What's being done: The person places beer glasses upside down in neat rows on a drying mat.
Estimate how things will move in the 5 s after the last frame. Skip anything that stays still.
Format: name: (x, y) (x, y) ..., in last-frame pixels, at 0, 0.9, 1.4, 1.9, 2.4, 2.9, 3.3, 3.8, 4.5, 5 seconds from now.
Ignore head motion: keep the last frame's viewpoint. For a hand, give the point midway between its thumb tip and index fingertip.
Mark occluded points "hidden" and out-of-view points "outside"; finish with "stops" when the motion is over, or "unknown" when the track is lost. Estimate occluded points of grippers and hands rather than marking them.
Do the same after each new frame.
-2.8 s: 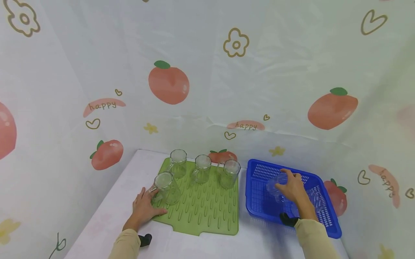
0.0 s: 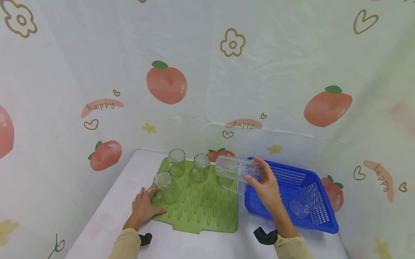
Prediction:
clear beer glass with handle: (235, 169) (214, 178) (211, 181) (208, 183) (206, 185) (205, 186) (204, 186) (201, 187) (200, 189) (200, 190)
left hand: (159, 202) (159, 201) (159, 201) (155, 198) (153, 193) (160, 180) (177, 178) (187, 178) (191, 182) (194, 184)
right hand: (249, 168) (227, 177) (222, 181) (219, 183) (217, 184) (216, 184) (216, 184) (213, 186) (211, 187) (210, 191)

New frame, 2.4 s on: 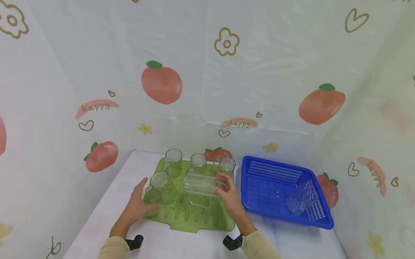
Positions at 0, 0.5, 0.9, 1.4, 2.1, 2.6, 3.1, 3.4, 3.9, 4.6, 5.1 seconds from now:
clear beer glass with handle: (202, 184) (201, 185) (200, 185) (198, 187) (196, 188) (197, 190) (196, 192) stops
left hand: (150, 193) (157, 180) (173, 178) (184, 178) (187, 182) (191, 184) (193, 184) (194, 184) (198, 187) (199, 188) (200, 190)
right hand: (213, 183) (213, 183) (213, 183) (210, 185) (208, 186) (207, 190) (210, 191) (215, 189) (224, 183) (233, 182) (238, 182)

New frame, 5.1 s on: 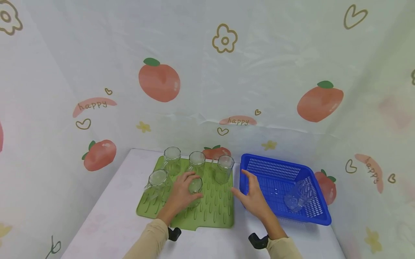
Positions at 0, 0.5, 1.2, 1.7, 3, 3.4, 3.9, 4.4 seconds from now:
left hand: (199, 188) (199, 182) (174, 167) (155, 171) (149, 194) (152, 199) stops
right hand: (236, 180) (244, 180) (256, 179) (268, 178) (294, 180) (297, 184) stops

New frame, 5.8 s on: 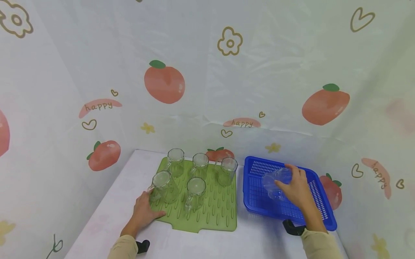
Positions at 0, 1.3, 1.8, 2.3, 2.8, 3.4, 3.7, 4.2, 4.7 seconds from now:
clear beer glass with handle: (278, 181) (248, 179) (235, 181) (228, 187) (222, 187) (221, 183) (220, 183) (217, 182) (216, 182)
left hand: (155, 203) (155, 202) (155, 202) (155, 202) (152, 199) (147, 184) (162, 174) (191, 168) (201, 169)
right hand: (281, 175) (253, 175) (242, 179) (237, 181) (234, 181) (235, 180) stops

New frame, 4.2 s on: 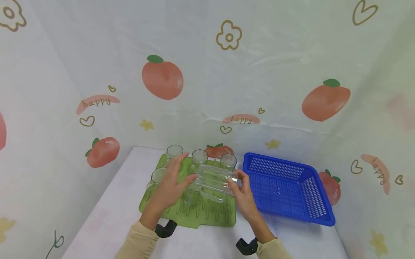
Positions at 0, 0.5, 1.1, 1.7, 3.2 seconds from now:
clear beer glass with handle: (216, 179) (215, 179) (214, 179) (216, 179) (225, 191)
left hand: (190, 165) (200, 166) (203, 167) (209, 167) (232, 189)

